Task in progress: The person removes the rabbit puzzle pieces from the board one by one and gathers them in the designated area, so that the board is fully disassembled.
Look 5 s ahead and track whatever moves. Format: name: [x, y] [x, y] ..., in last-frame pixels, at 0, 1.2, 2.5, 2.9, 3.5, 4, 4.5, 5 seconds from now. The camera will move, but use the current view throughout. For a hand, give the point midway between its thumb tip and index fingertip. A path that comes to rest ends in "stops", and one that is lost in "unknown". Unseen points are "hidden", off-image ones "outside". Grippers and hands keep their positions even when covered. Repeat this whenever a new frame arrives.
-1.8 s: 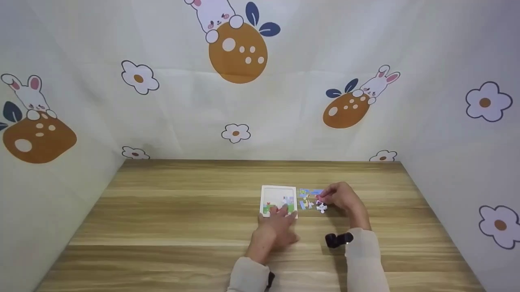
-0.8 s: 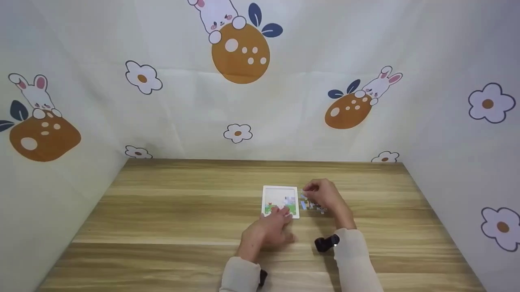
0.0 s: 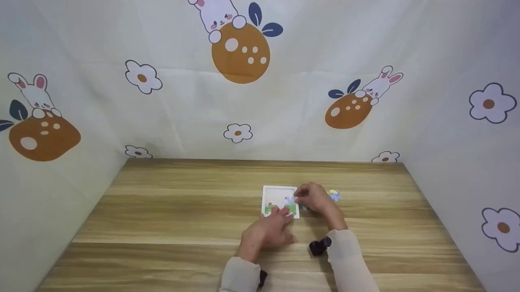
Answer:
light blue edge puzzle piece: [290, 200] [290, 198] [336, 203] stops
right hand: [292, 201] [292, 197] [337, 203] [336, 206] [332, 199] [304, 190] [280, 196] [270, 203]

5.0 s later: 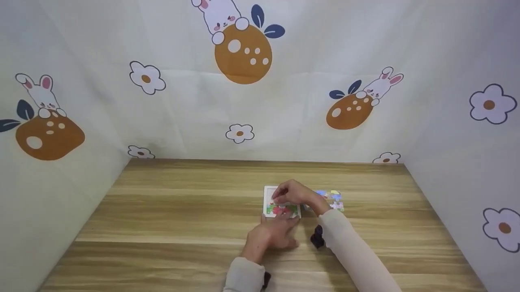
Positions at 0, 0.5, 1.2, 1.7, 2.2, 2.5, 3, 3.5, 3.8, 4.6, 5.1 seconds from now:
green corner puzzle piece with orange spot: [271, 208] [270, 208] [280, 197] [301, 205] [310, 215] stops
right hand: [271, 202] [270, 206] [278, 191] [299, 199] [307, 211] [308, 214] [309, 218] [306, 208] [300, 203] [286, 200] [282, 207]

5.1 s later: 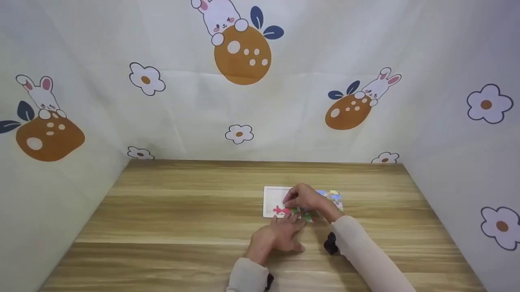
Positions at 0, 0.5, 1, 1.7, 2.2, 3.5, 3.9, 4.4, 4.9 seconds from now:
red puzzle piece: [281, 211] [281, 210] [280, 210] [303, 199] [316, 211] [321, 218] stops
right hand: [281, 207] [282, 209] [282, 208] [304, 198] [319, 209] [325, 220] [325, 219] [313, 209] [298, 206]

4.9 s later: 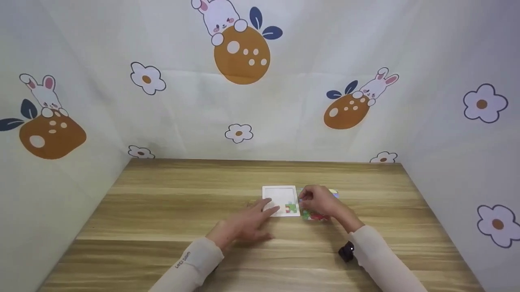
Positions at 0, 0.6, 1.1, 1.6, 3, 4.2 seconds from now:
green corner puzzle piece: [291, 208] [291, 208] [291, 207] [290, 207] [327, 203] [337, 215]
right hand: [297, 205] [290, 205] [287, 208] [287, 208] [321, 204] [337, 218]

